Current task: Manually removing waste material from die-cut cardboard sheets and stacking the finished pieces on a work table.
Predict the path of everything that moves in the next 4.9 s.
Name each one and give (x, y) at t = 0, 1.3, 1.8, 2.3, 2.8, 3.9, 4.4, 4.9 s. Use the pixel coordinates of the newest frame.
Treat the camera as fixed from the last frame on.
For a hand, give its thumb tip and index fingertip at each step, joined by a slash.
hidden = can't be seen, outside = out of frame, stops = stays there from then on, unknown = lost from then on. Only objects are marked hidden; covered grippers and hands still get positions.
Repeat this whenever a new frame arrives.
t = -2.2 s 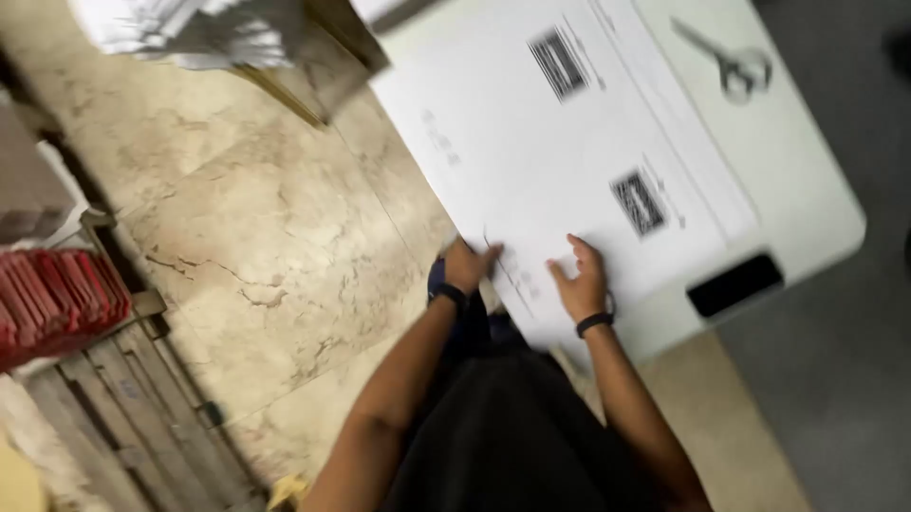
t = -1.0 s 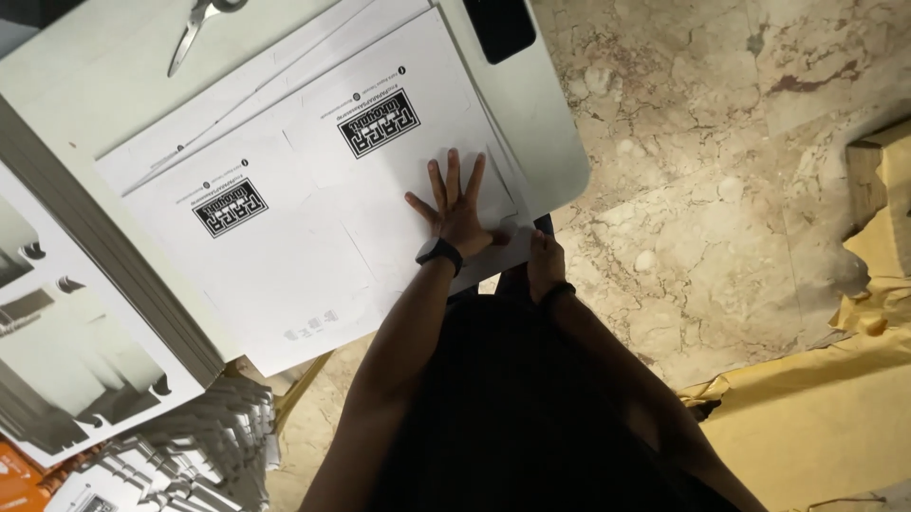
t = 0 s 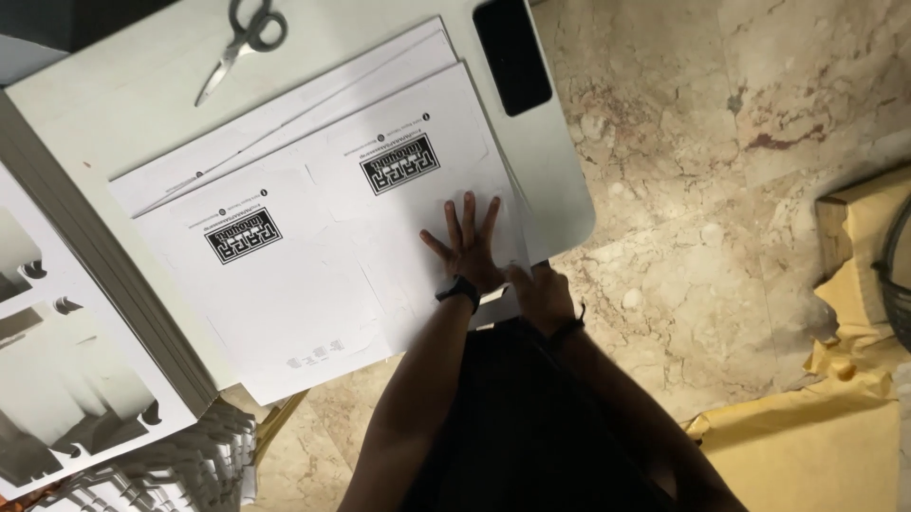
left hand: (515, 270)/(495, 201) (509, 220)/(457, 147) (494, 176)/(412, 141) (493, 176)/(408, 142) (493, 178)/(413, 141) (481, 183)/(413, 143) (465, 155)/(412, 141) (462, 154)/(409, 138)
right hand: (508, 282)/(509, 276) (498, 163)/(506, 174) (500, 167)/(511, 160) (501, 172)/(507, 168) (494, 176)/(505, 171) (501, 159)/(500, 177) (484, 159)/(490, 180) (492, 147)/(497, 171)

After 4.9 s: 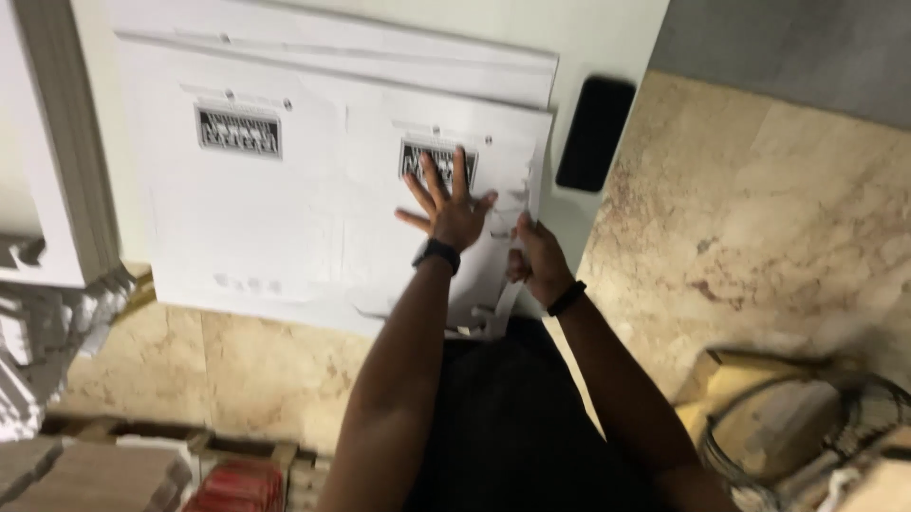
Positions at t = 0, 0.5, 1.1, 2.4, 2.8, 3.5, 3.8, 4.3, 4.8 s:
white die-cut cardboard sheets with black logos: (342, 192) (336, 196) (316, 187) (331, 199) (315, 205) (311, 208) (312, 196) (313, 194) (306, 191)
left hand: (494, 195)/(457, 150) (511, 166)/(444, 96) (461, 141)/(433, 101) (355, 119)/(350, 102) (343, 153)/(332, 136) (330, 157)/(312, 147) (317, 157)/(313, 136) (331, 197)/(335, 174) (335, 161)/(322, 98)
right hand: (524, 213)/(514, 234) (524, 121)/(537, 151) (429, 169)/(468, 195) (360, 132)/(366, 168) (364, 142)/(362, 165) (343, 194)/(364, 220) (340, 196)/(362, 219) (341, 163)/(365, 213) (336, 188)/(359, 219)

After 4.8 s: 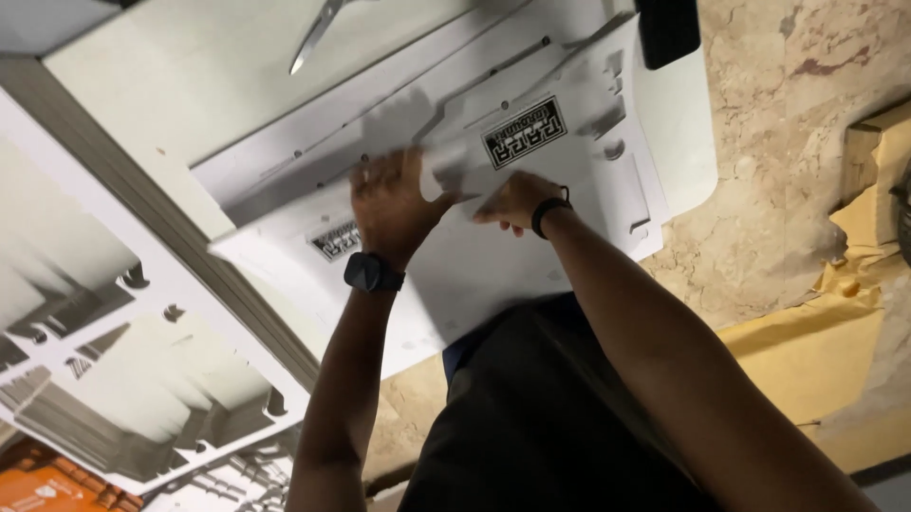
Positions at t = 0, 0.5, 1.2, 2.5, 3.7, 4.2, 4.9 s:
white die-cut cardboard sheets with black logos: (448, 235) (463, 214) (459, 236) (428, 235) (445, 238) (467, 218) (445, 245)
left hand: (459, 193)/(423, 147) (335, 296)/(303, 303) (292, 302)/(282, 297) (262, 230)/(261, 256) (325, 300)/(314, 295) (349, 295)/(333, 289) (346, 330)/(335, 326)
right hand: (464, 216)/(497, 228) (473, 219)/(502, 225) (479, 219)/(497, 223) (274, 235)/(319, 265) (295, 318)/(339, 331) (353, 303)/(368, 293) (327, 335)/(347, 342)

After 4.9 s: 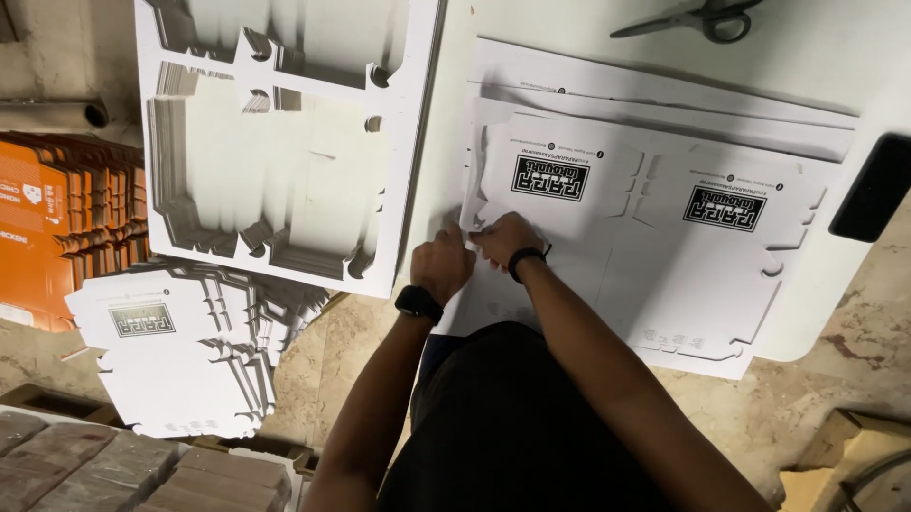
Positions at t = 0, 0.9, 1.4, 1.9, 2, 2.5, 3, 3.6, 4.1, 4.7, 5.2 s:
white die-cut cardboard sheets with black logos: (626, 239) (632, 227) (625, 230) (620, 233) (618, 231) (619, 231) (620, 228) (621, 228) (627, 218) (629, 243) (625, 244)
left hand: (461, 251)/(454, 242) (457, 298)/(441, 296) (458, 298)/(449, 293) (485, 292)/(460, 303) (486, 291)/(460, 305) (488, 291)/(463, 301) (480, 295)/(451, 307) (481, 298)/(436, 300) (469, 277)/(445, 283) (470, 304)/(457, 303) (564, 329)/(612, 281)
right hand: (472, 237)/(483, 256) (476, 265)/(495, 286) (449, 276)/(479, 294) (461, 303)/(491, 309) (461, 303)/(490, 307) (503, 307)/(521, 313) (497, 297)/(515, 305) (456, 288)/(487, 300) (468, 293)/(487, 297) (579, 331)/(570, 344) (563, 317)/(553, 313)

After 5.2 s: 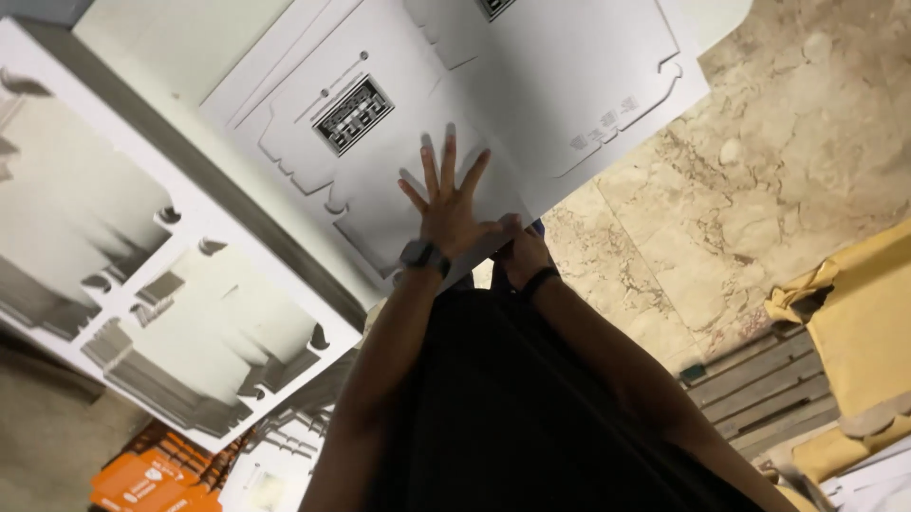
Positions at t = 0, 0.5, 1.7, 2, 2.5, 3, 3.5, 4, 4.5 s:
white die-cut cardboard sheets with black logos: (477, 107) (472, 109) (463, 94) (466, 93) (469, 87) (478, 88) (490, 82) (482, 114) (490, 91)
left hand: (500, 226)/(486, 151) (511, 205)/(457, 125) (511, 204)/(453, 124) (494, 205)/(459, 126) (479, 142)/(397, 85) (457, 109)/(371, 99) (463, 105)/(373, 96) (446, 164)/(371, 103) (394, 61)/(318, 38)
right hand: (509, 209)/(509, 212) (538, 202)/(510, 203) (519, 183)/(526, 211) (545, 195)/(546, 200) (781, 32)/(723, 45) outside (625, 14)/(675, 12) (692, 86)/(764, 109) outside

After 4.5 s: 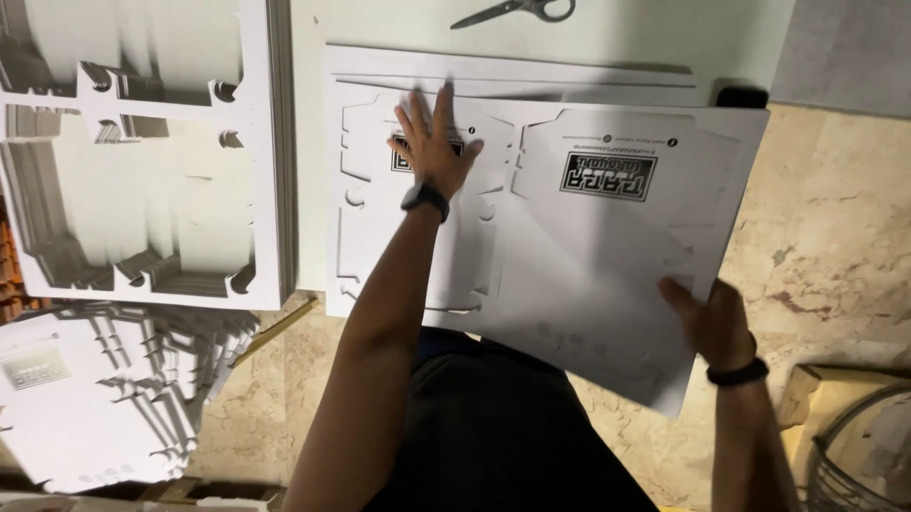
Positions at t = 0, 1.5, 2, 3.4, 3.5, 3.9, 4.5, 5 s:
white die-cut cardboard sheets with black logos: (520, 228) (512, 229) (512, 215) (481, 204) (487, 206) (477, 225) (488, 234) (476, 252)
cardboard waste frame: hidden hidden hidden hidden (408, 262) (530, 202) (465, 228) (475, 209)
left hand: (476, 146)/(444, 88) (429, 103)/(440, 89) (366, 173)/(347, 146) (309, 287)/(340, 313) (365, 300)/(375, 311) (378, 287)/(387, 294) (375, 293)/(353, 299) (375, 273)/(373, 268)
right hand: (664, 284)/(669, 267) (643, 364)/(671, 399) (666, 268)/(677, 267) (416, 301)/(397, 276) (420, 295)/(404, 285) (518, 296)/(520, 293) (455, 292)/(449, 286) (467, 280)/(459, 279)

